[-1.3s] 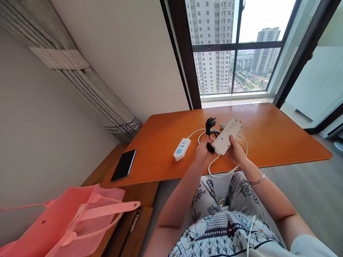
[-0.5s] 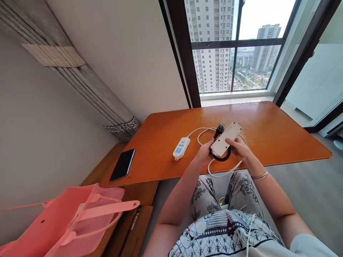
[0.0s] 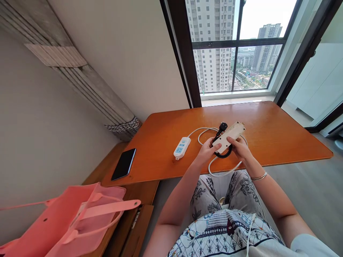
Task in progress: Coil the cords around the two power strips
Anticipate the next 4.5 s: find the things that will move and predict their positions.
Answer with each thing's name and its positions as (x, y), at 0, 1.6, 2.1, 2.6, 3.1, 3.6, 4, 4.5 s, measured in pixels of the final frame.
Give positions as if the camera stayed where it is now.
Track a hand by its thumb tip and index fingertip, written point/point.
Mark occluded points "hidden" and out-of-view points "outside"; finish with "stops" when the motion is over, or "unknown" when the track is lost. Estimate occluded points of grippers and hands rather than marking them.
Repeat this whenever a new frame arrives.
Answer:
cream power strip with black cord: (228, 138) (256, 111) (257, 112) stops
left hand: (221, 143)/(219, 138) (214, 145)/(215, 145) stops
right hand: (227, 138)/(225, 137) (256, 112)/(261, 114) (255, 113)/(262, 115) (257, 115)/(260, 117) (251, 119)/(252, 116) (248, 121)/(247, 119) (248, 121)/(247, 119) (246, 124)/(247, 124)

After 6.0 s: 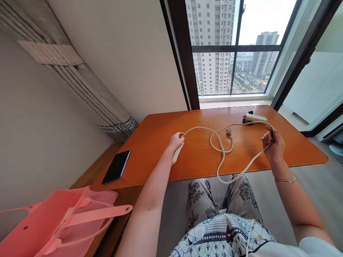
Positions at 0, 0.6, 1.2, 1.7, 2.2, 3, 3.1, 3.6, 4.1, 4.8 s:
white power strip with blue sockets and white cord: (177, 151) (168, 150) (202, 160) (198, 154) (206, 162) (208, 191) (209, 192) (212, 184) (205, 174) (211, 184)
left hand: (184, 138)/(185, 135) (169, 130)/(165, 134) (201, 137)/(203, 142) (194, 132)/(197, 135) (213, 142)/(218, 142) (208, 138)/(208, 151) (207, 138)/(208, 151) (192, 132)/(199, 149) (188, 135)/(193, 146) (212, 147)/(220, 152)
right hand: (273, 129)/(265, 130) (309, 147)/(304, 148) (228, 140)/(234, 122) (224, 152)/(218, 145) (226, 154)/(214, 150) (225, 139)/(221, 137) (227, 139)/(221, 137) (231, 152)/(225, 143) (231, 165)/(224, 158) (216, 154)/(214, 149)

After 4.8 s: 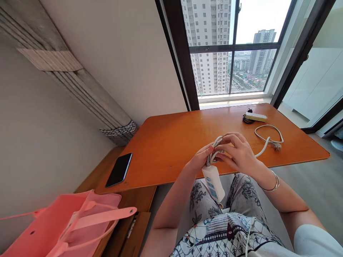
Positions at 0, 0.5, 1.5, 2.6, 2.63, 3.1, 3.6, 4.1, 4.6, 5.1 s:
white power strip with blue sockets and white cord: (213, 183) (209, 191) (202, 192) (205, 166) (206, 167) (213, 190) (207, 198) (206, 197) (211, 195) (208, 196)
left hand: (213, 147)/(221, 151) (213, 150)/(215, 159) (191, 141)/(195, 152) (198, 139)/(199, 140) (199, 140)/(201, 141) (214, 150)/(222, 153) (205, 144)/(207, 157) (199, 138)/(202, 153) (205, 148)/(209, 155) (205, 150)/(208, 158)
right hand: (217, 154)/(215, 149) (217, 150)/(216, 145) (234, 149)/(228, 149) (225, 170)/(219, 166) (225, 171)/(218, 167) (216, 145)/(210, 147) (222, 133)/(219, 136) (221, 146)/(214, 147) (221, 138)/(224, 150) (221, 140)/(224, 155)

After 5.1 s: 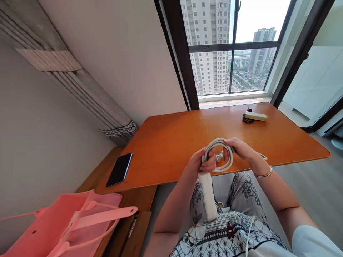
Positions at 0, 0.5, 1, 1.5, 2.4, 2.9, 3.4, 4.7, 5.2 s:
white power strip with blue sockets and white cord: (208, 196) (208, 196) (210, 192) (213, 194) (204, 164) (213, 180) (209, 199) (211, 172) (210, 174)
left hand: (205, 149)/(208, 157) (206, 149)/(208, 159) (204, 146)/(206, 156) (199, 141)/(204, 154) (172, 136)/(183, 143) (208, 146)/(215, 150) (204, 156)/(213, 164) unknown
right hand: (221, 139)/(224, 155) (224, 141)/(227, 160) (226, 142)/(221, 152) (224, 149)/(221, 149) (229, 156)/(223, 152) (212, 167)/(210, 164) (214, 146)/(215, 143) (225, 168)/(218, 163) (217, 177)/(212, 173)

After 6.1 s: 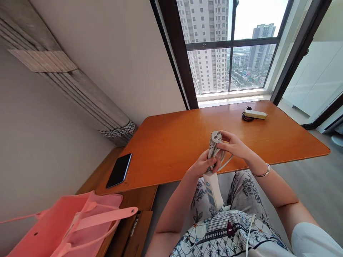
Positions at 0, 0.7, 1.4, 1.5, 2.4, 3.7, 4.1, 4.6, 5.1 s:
white power strip with blue sockets and white cord: (213, 191) (219, 187) (222, 167) (227, 155) (229, 144) (232, 147) (231, 149) (228, 151) (227, 151)
left hand: (215, 158)/(219, 159) (211, 147)/(209, 152) (208, 141)/(204, 144) (210, 143)/(206, 146) (219, 151)/(213, 151) (215, 144)/(218, 148) (215, 148)/(220, 152) (218, 152)/(220, 153) (221, 148)/(221, 155)
right hand: (214, 146)/(211, 138) (226, 135)/(219, 138) (218, 176)/(217, 158) (227, 163)/(225, 147) (234, 139)/(227, 141) (231, 145)/(227, 148) (230, 147)/(227, 149) (226, 148)/(225, 148) (226, 149)/(223, 145)

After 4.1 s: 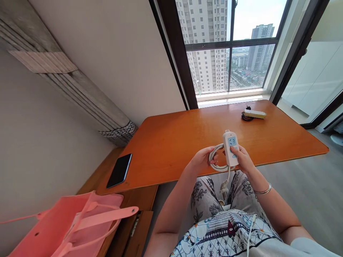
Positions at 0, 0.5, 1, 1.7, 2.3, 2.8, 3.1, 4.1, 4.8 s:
white power strip with blue sockets and white cord: (231, 148) (227, 150) (227, 151) (237, 140) (265, 128) (265, 126) (265, 125) (262, 130) (263, 130)
left hand: (215, 148)/(220, 151) (218, 151)/(220, 153) (221, 147)/(221, 154) (227, 147)/(228, 148) (218, 151)/(219, 151) (219, 153)/(220, 153) stops
right hand: (230, 146)/(227, 148) (226, 147)/(225, 148) (225, 149)/(223, 144) (244, 139)/(241, 140) (270, 125)/(269, 127) (270, 124)/(270, 122) (264, 126)/(267, 119) (256, 135)/(263, 125) (256, 136)/(263, 124)

